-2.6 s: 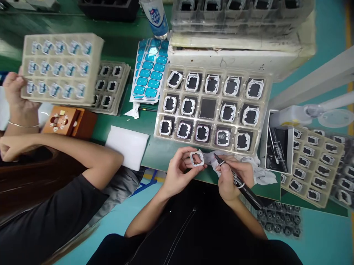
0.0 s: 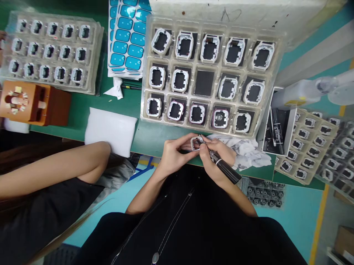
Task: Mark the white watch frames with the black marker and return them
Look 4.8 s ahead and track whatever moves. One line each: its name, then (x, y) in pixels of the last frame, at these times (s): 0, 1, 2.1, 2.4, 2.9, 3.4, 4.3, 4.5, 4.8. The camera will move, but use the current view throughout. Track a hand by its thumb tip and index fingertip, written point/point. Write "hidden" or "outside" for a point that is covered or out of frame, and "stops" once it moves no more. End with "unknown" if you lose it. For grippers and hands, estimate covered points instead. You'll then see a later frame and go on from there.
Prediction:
black marker: (221, 164) (220, 166) (237, 181) (230, 184) (231, 179) (232, 176) (235, 172) stops
white watch frame: (196, 144) (197, 144) (191, 151) (207, 86) (205, 85) stops
white watch frame: (228, 88) (228, 88) (228, 88) (228, 88) (229, 89) (195, 146) (190, 142) (189, 138) (194, 143)
left hand: (199, 154)/(199, 135) (199, 150)/(198, 137) (200, 161)/(195, 137) (206, 100)/(207, 67) (227, 104)/(222, 100) (200, 152)/(201, 134) (188, 147)/(196, 137) (181, 140)/(195, 137) (200, 159)/(195, 135)
right hand: (202, 145)/(204, 149) (201, 144)/(203, 149) (219, 162)/(223, 164) (210, 162)/(213, 167) (215, 160)/(218, 166) (216, 158)/(219, 163) (221, 156)/(227, 158) (221, 155)/(228, 157) (217, 155)/(223, 157)

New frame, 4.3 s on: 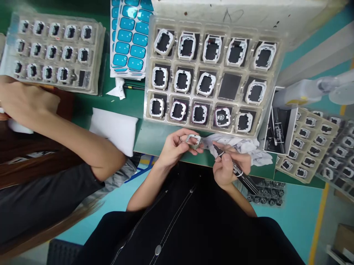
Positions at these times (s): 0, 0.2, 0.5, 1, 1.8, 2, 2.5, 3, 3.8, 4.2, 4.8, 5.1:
black marker: (237, 171) (236, 170) (235, 170) (226, 170) (226, 169) (227, 169) (227, 168) (227, 169) (238, 171) (237, 170) stops
white watch frame: (192, 141) (192, 138) (197, 143) (203, 145) (204, 145) (204, 145) (204, 145) (203, 145) (198, 150) (235, 86) (232, 87) (230, 88)
white watch frame: (256, 92) (256, 92) (256, 92) (256, 92) (256, 92) (256, 92) (256, 92) (256, 92) (256, 92) (256, 92) (251, 95) (210, 135)
left hand: (191, 147)/(199, 137) (185, 139)/(198, 137) (203, 158)/(198, 135) (206, 151)/(207, 138) (205, 150)/(207, 139) (205, 150)/(207, 139) (205, 150)/(208, 140) (207, 153)/(206, 140) (205, 161)/(204, 137) (234, 98)/(241, 70) (251, 109)/(247, 105) (208, 151)/(198, 137)
right hand: (223, 155)/(229, 157) (223, 154)/(230, 157) (219, 155)/(225, 156) (208, 151)/(212, 153) (209, 149)/(211, 152) (209, 149)/(212, 151) (209, 148)/(211, 151) (209, 150)/(212, 154) (223, 154)/(228, 156) (222, 153)/(226, 157) (225, 152)/(227, 158) (225, 152)/(228, 157)

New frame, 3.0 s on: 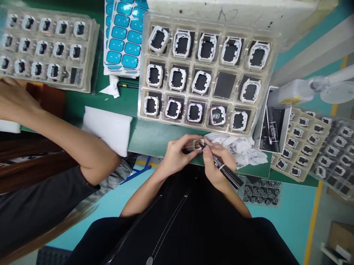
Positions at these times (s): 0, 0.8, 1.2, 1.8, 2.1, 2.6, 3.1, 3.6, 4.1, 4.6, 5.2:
black marker: (222, 167) (234, 170) (233, 169) (232, 168) (233, 167) (230, 170) (215, 166) (216, 166) (215, 165) (212, 168) (218, 167)
white watch frame: (199, 144) (193, 148) (229, 84) (226, 85) stops
white watch frame: (250, 91) (250, 91) (250, 91) (245, 94) (204, 132) (191, 141) (195, 142) stops
left hand: (203, 152)/(202, 139) (200, 160)/(198, 135) (229, 96)/(235, 68) (246, 106)/(241, 103) (202, 148)/(191, 134) (193, 155)/(194, 133) (194, 149)/(198, 137) stops
right hand: (205, 148)/(207, 153) (218, 152)/(223, 155) (218, 152)/(221, 156) (220, 151)/(222, 156) (220, 151)/(223, 155) (215, 153)/(220, 155) (200, 148)/(202, 151) (199, 147)/(202, 148) (199, 146)/(201, 147) (198, 147)/(200, 150) (201, 148)/(203, 151)

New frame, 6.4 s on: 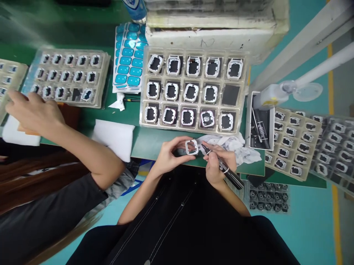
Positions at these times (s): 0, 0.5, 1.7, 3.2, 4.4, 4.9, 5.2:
black marker: (223, 167) (226, 172) (179, 151) hidden (176, 152) (178, 151) (179, 149)
white watch frame: (191, 147) (232, 96) stops
metal tweezers: (256, 127) (256, 127) (254, 120) (201, 152) (199, 155) stops
left hand: (194, 161)/(192, 140) (235, 112)/(235, 84) (182, 154)/(186, 148) unknown
right hand: (209, 154)/(213, 154) (214, 155)/(218, 155) (253, 127)/(254, 125) (197, 154)/(195, 145) (198, 158)/(195, 153) (199, 158)/(198, 157) (198, 157)/(194, 151)

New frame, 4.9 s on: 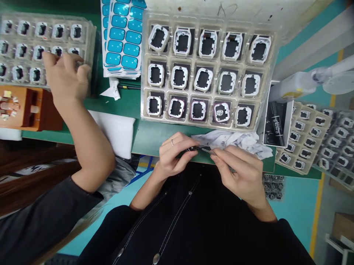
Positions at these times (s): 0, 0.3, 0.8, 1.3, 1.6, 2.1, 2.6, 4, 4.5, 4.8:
metal tweezers: (217, 157) (216, 156) (216, 154) (216, 154) stops
left hand: (197, 152)/(200, 144) (197, 150)/(199, 142) (199, 149)/(197, 142) (201, 149)/(197, 142) (201, 147)/(196, 141) (198, 148)/(195, 140) (197, 147)/(192, 140) (198, 142)/(191, 140) (199, 141)/(190, 140) (200, 145)/(193, 138)
right hand: (212, 157)/(212, 157) (211, 156)/(209, 150) (210, 157)/(207, 151) (211, 155)/(210, 153) (211, 155)/(210, 150) (212, 154)/(211, 152) (210, 155)/(209, 151) (209, 156)/(208, 149) (209, 155)/(207, 149) (211, 154)/(208, 147)

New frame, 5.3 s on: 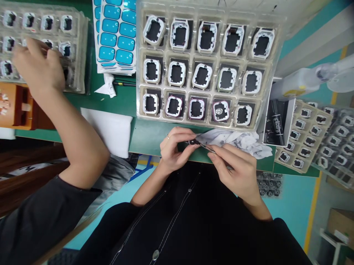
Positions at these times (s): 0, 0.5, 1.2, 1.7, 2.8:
black marker: (189, 144) (190, 143) (191, 144) (190, 144) (269, 186)
metal tweezers: (214, 153) (216, 152) (217, 153) (277, 121) (299, 119)
left hand: (198, 145)/(194, 137) (199, 145)/(198, 137) (198, 146)/(200, 137) (196, 146)/(201, 136) (283, 177)/(254, 166)
right hand: (210, 154)/(208, 149) (210, 153)/(208, 147) (210, 153)/(210, 151) (264, 131)/(277, 120) (240, 187)/(283, 175)

